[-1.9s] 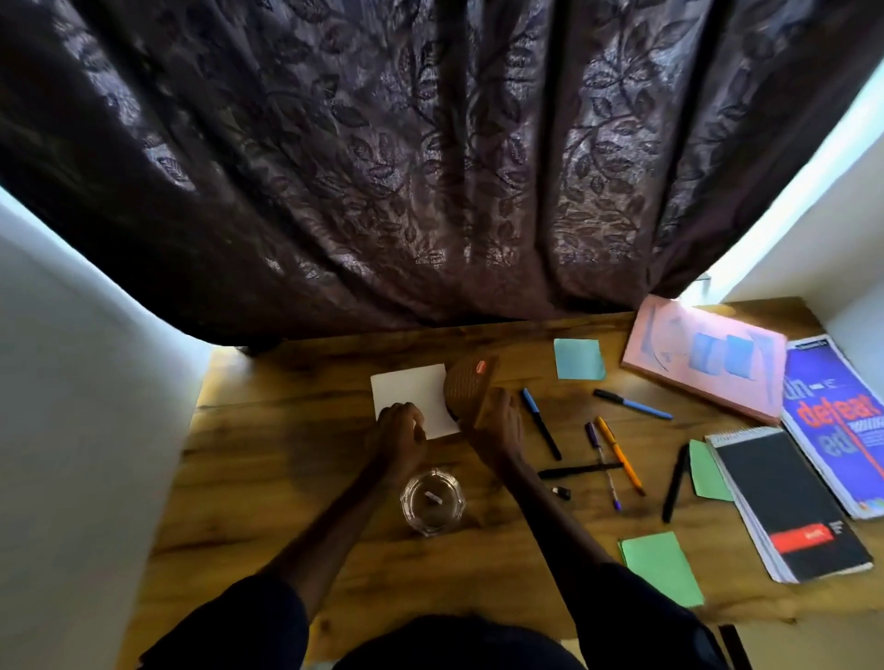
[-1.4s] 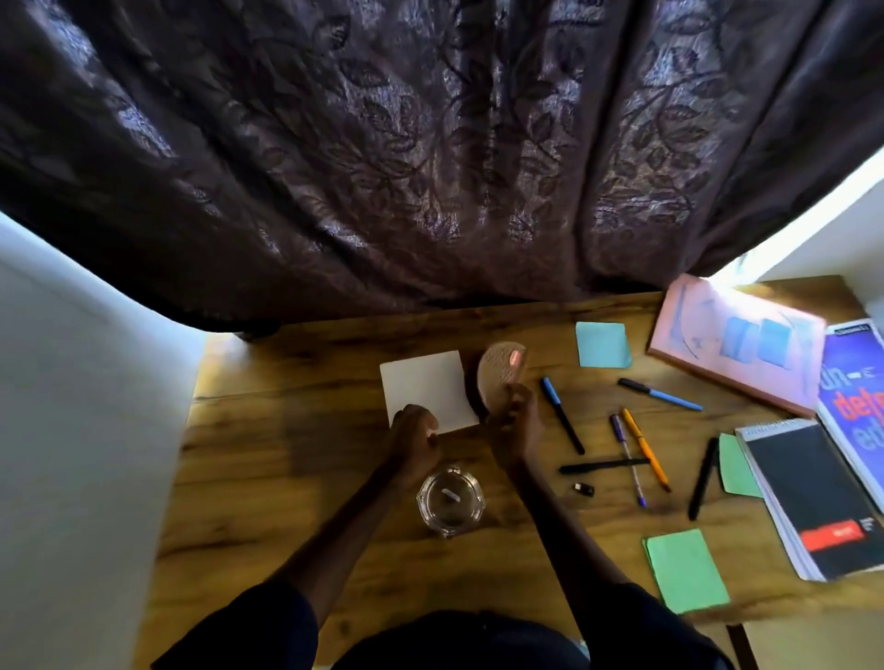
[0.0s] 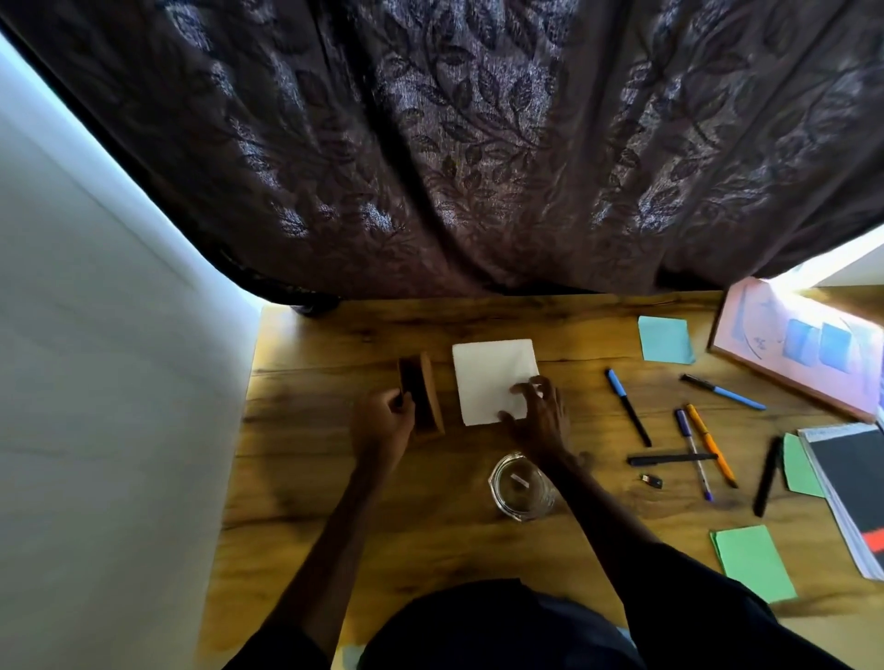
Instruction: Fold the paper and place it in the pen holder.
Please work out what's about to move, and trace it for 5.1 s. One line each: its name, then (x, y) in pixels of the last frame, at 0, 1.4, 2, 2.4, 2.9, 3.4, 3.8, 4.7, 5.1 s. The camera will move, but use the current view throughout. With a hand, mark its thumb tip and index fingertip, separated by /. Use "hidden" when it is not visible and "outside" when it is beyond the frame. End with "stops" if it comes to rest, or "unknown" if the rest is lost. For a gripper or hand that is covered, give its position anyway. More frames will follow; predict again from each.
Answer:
white paper napkin: (495, 380) (495, 380) (551, 392) (552, 390) (554, 382) (568, 406) (580, 411) (562, 402) (551, 394)
brown wooden holder: (421, 395) (505, 401) (513, 403) (519, 406) (607, 562) stops
left hand: (410, 392)/(399, 387) (471, 410)/(467, 384) (483, 429)/(486, 405) (483, 422)/(487, 399) (505, 351)/(474, 319) (492, 385)/(489, 378) (517, 393)/(509, 385) (542, 412)/(531, 394) (530, 402)/(532, 391)
right hand: (499, 420)/(515, 395) (554, 421)/(582, 411) (568, 412)/(597, 402) (583, 408)/(580, 409) (610, 384)/(606, 370) (623, 398)/(620, 388) (628, 390)/(619, 388) (545, 406)/(547, 400) (535, 418)/(539, 402)

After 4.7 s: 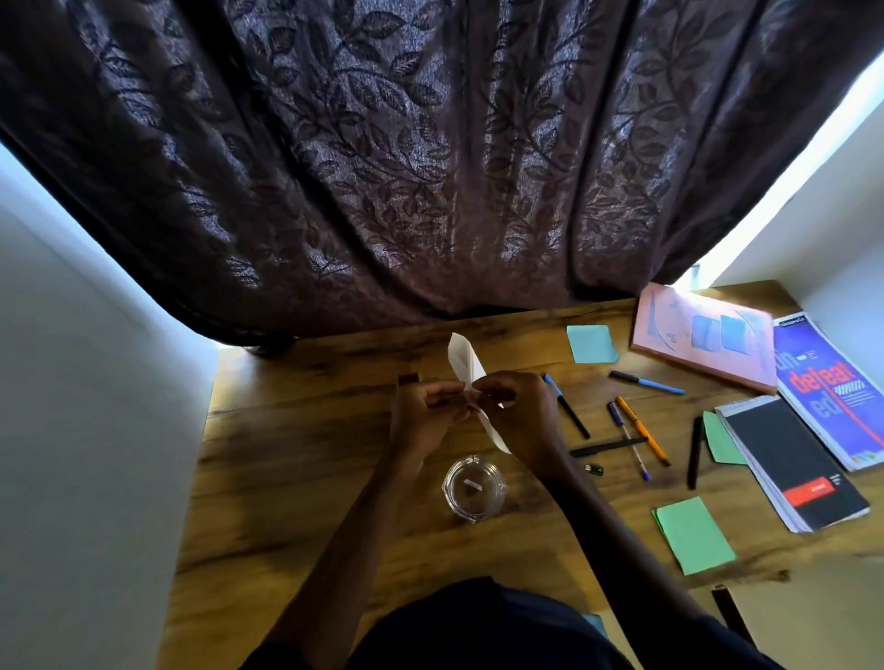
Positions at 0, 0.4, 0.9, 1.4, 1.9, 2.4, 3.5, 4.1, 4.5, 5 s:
white paper napkin: (472, 380) (465, 375) (477, 413) (459, 383) (435, 392) (411, 373) (425, 373) (419, 392) (427, 387) (419, 395)
brown wooden holder: (409, 380) (409, 380) hidden hidden hidden (380, 384) (414, 387) (414, 396) (414, 393) (415, 400)
left hand: (471, 403)/(462, 390) (461, 396)/(462, 387) (462, 356)/(459, 345) (460, 368)/(424, 351) (425, 378)/(408, 375) (396, 406)/(384, 390) (423, 417)/(387, 381) (422, 420)/(395, 379) (409, 388)/(399, 382) (400, 405)/(391, 386)
right hand: (470, 395)/(472, 390) (465, 409)/(467, 394) (478, 398)/(475, 387) (484, 375)/(485, 366) (460, 385)/(462, 379) (432, 359)/(431, 349) (450, 359)/(441, 354) (446, 381)/(435, 381) (443, 369)/(434, 364) (444, 384)/(437, 379)

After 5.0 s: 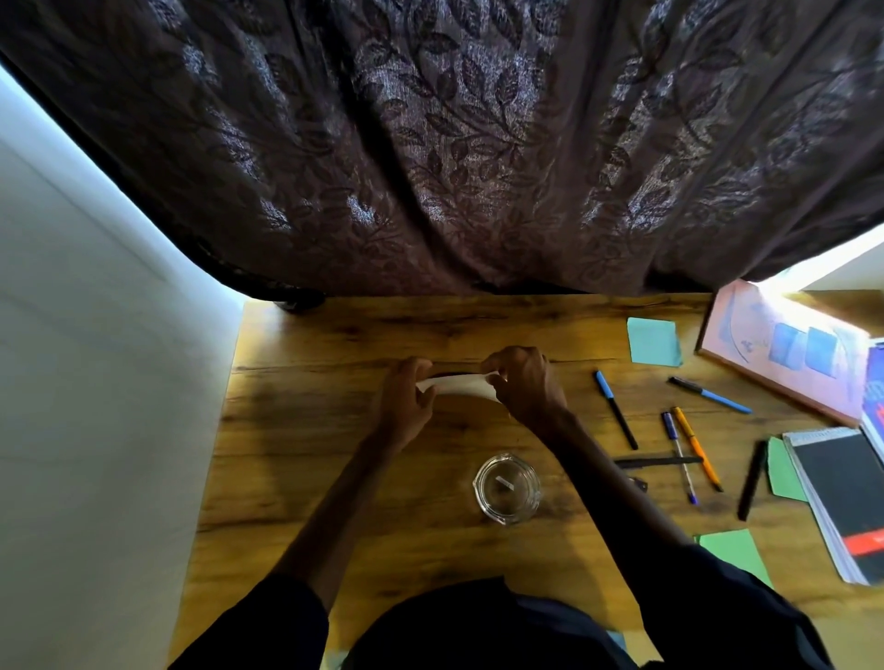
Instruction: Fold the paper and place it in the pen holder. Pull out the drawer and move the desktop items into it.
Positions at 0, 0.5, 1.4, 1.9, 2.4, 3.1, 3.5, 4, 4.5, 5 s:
white paper napkin: (461, 385) (456, 386) (481, 385) (459, 382) (370, 360) (255, 365) stops
brown wooden holder: (463, 402) (460, 403) (477, 401) (467, 394) (386, 369) (276, 373) stops
left hand: (437, 390)/(430, 367) (428, 404)/(425, 367) (466, 409)/(462, 364) (466, 422)/(432, 386) (388, 395)/(352, 386) (269, 391)/(233, 394) (317, 406)/(266, 383) (474, 458)/(461, 447) (491, 488)/(472, 467) (544, 484)/(541, 477)
right hand: (491, 377)/(483, 370) (485, 381)/(477, 373) (494, 420)/(501, 369) (490, 422)/(491, 399) (428, 403)/(430, 403) (383, 386)/(379, 396) (414, 411)/(416, 410) (529, 480)/(531, 481) (551, 507)/(550, 504) (612, 521)/(609, 527)

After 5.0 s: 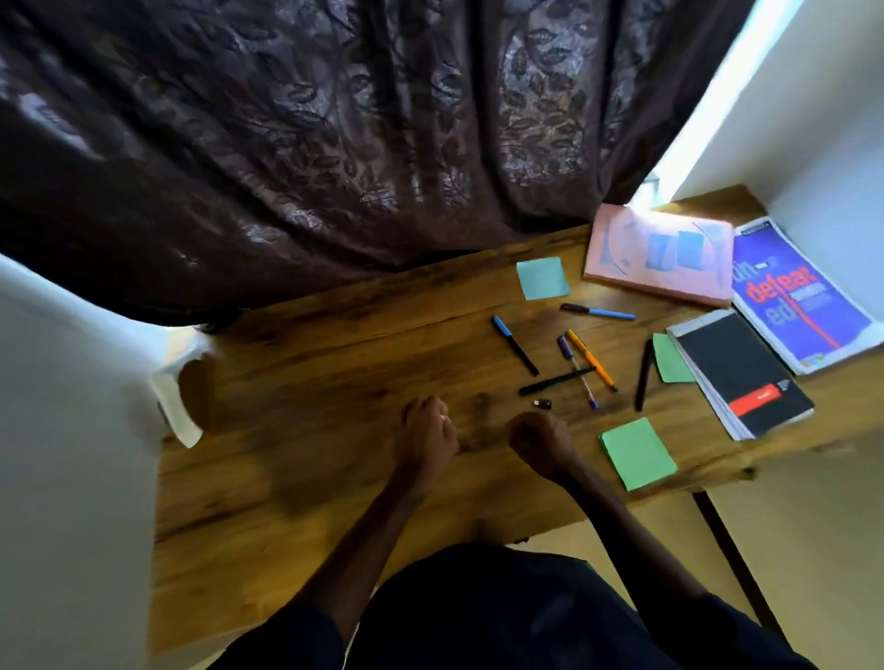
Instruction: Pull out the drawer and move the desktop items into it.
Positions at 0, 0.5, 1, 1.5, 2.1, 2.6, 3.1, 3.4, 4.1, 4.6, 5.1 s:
wooden desk drawer: hidden hidden hidden (742, 463) (748, 475) (771, 502) (752, 497) (763, 523) (785, 587) (784, 590) (808, 597)
left hand: (445, 421)/(443, 415) (619, 492)/(621, 499) (678, 547)/(696, 557) (634, 499)/(661, 492) (644, 514)/(664, 501) (751, 582)/(763, 588) (760, 571)/(736, 579) (798, 634)/(771, 638) outside outside outside
right hand: (513, 437)/(512, 443) (660, 497)/(652, 501) (791, 542)/(754, 543) (769, 488)/(721, 487) (785, 485)/(727, 477) (838, 547)/(828, 548) (759, 553)/(763, 566) (792, 607)/(794, 620) outside outside outside

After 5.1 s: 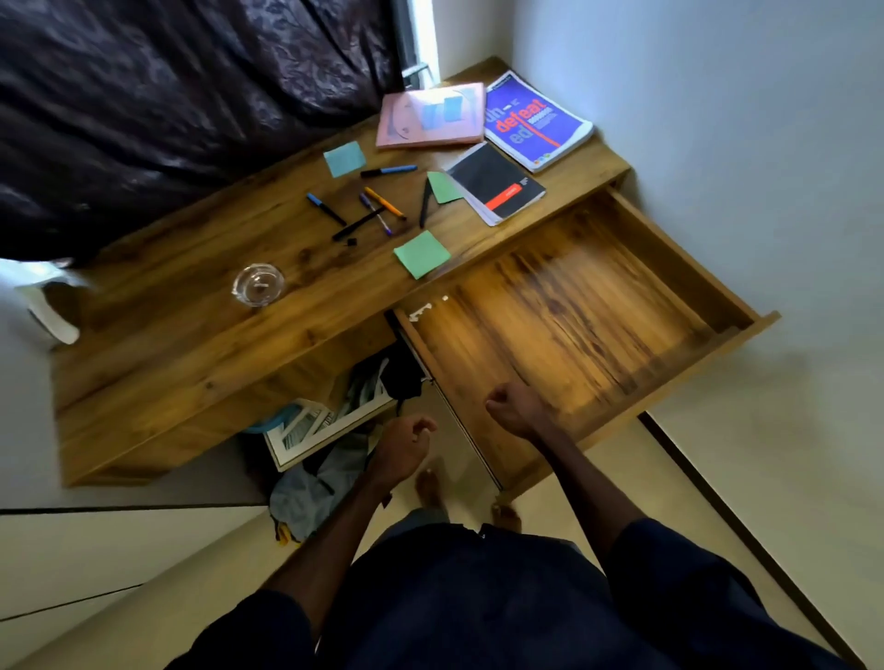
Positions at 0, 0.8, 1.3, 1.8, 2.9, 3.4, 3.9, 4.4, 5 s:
small black USB drive: (349, 242) (349, 242) (350, 247) (360, 252) (452, 329) stops
left hand: (425, 431)/(435, 429) (322, 279)/(329, 277) unknown
right hand: (495, 407)/(495, 420) (373, 271)/(368, 270) (347, 247)/(353, 242) (355, 255)/(363, 254) (448, 326)/(452, 329) (450, 327)/(452, 328) (452, 276)/(451, 271) (370, 237)/(388, 196) (354, 227)/(368, 198)

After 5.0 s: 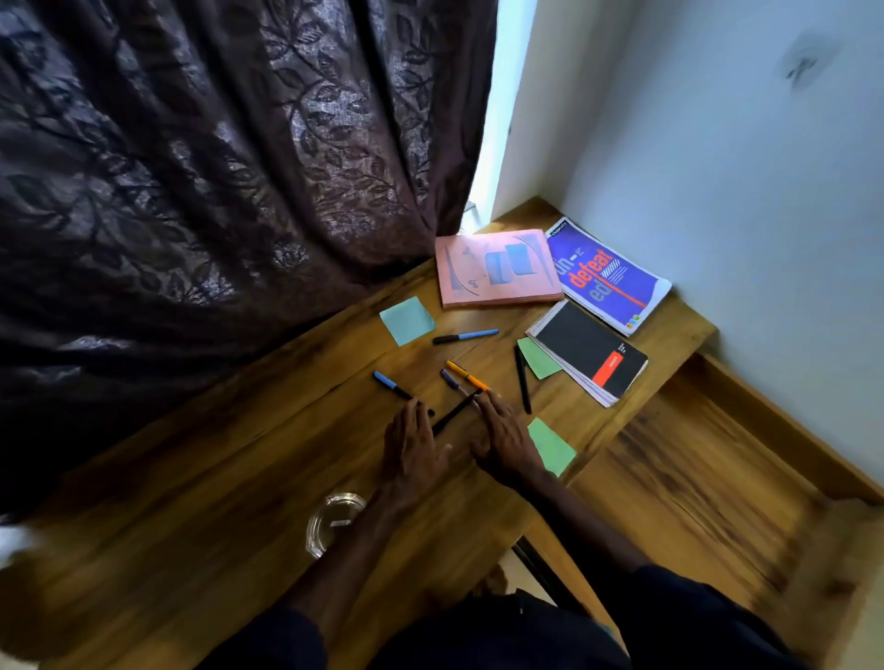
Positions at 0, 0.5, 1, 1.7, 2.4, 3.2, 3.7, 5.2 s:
clear glass ashtray: (336, 524) (336, 524) (336, 524) (341, 527) (341, 526) (190, 569) outside outside
left hand: (451, 445)/(425, 403) (470, 426)/(462, 389) (491, 396)/(489, 370) (306, 532)/(285, 502) (314, 536)/(299, 531) (167, 606)/(182, 602) outside (108, 664)/outside
right hand: (473, 440)/(480, 396) (503, 412)/(507, 384) (512, 393)/(508, 376) (359, 522)/(359, 498) (346, 514)/(367, 519) (257, 525)/(269, 538) (168, 601)/(182, 604) (232, 581)/(233, 581)

